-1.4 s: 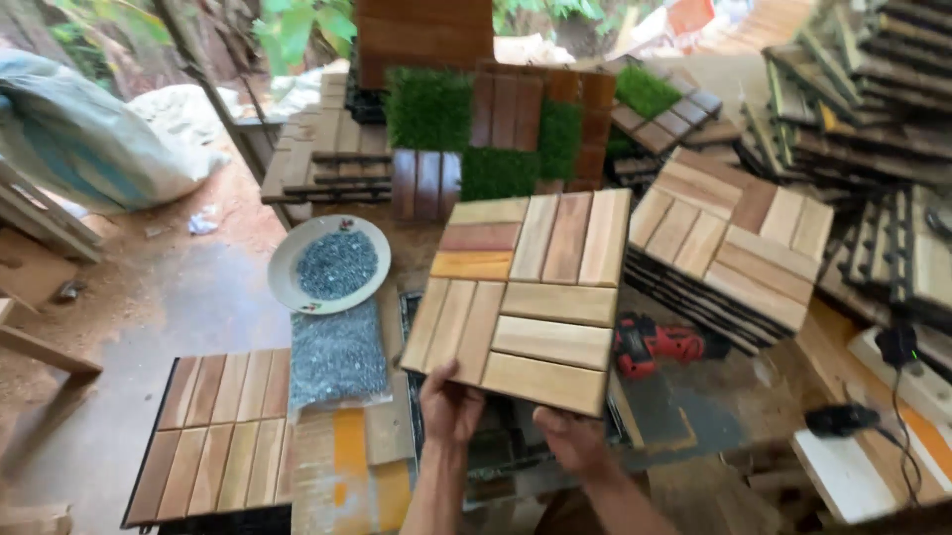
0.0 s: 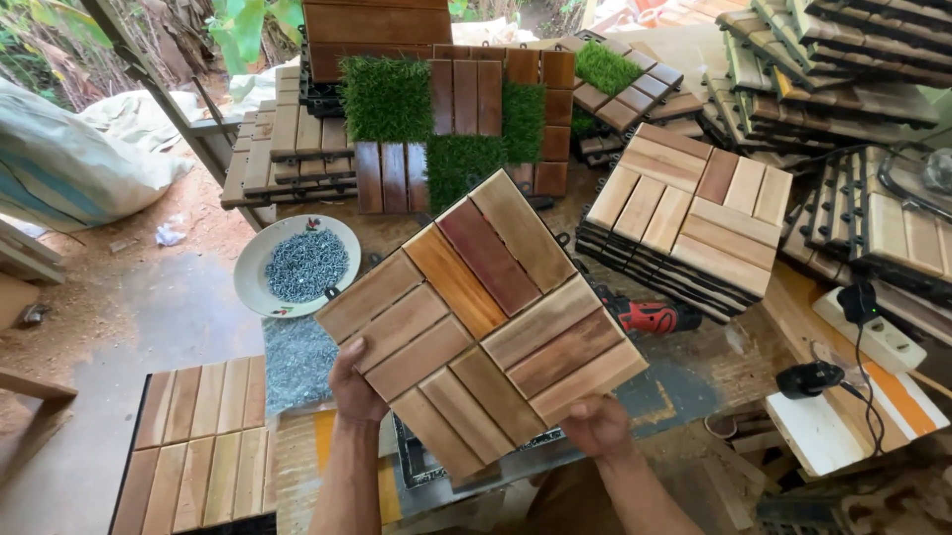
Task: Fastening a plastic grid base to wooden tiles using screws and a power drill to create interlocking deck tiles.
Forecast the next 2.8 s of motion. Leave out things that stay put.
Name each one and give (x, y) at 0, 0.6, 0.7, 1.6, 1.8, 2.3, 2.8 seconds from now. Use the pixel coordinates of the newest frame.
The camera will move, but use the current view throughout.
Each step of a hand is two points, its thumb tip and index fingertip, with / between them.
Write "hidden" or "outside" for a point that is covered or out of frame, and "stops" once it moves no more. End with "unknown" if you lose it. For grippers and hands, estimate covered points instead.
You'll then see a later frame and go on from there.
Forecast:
wooden deck tile with orange and purple slats: (480, 330) (604, 289) (641, 276) (721, 245) (728, 194) (701, 187) (701, 184)
left hand: (360, 343)/(388, 310) (473, 333)/(500, 324) (510, 318)/(536, 302) (627, 263)/(602, 228) (632, 209)/(604, 180) (629, 199)/(596, 186) (624, 182)/(595, 177)
right hand: (576, 404)/(558, 354) (722, 323)/(694, 304) (747, 320)/(720, 295) (794, 316)/(804, 311) (797, 250)/(812, 252) (755, 244)/(788, 244) (772, 249)/(785, 245)

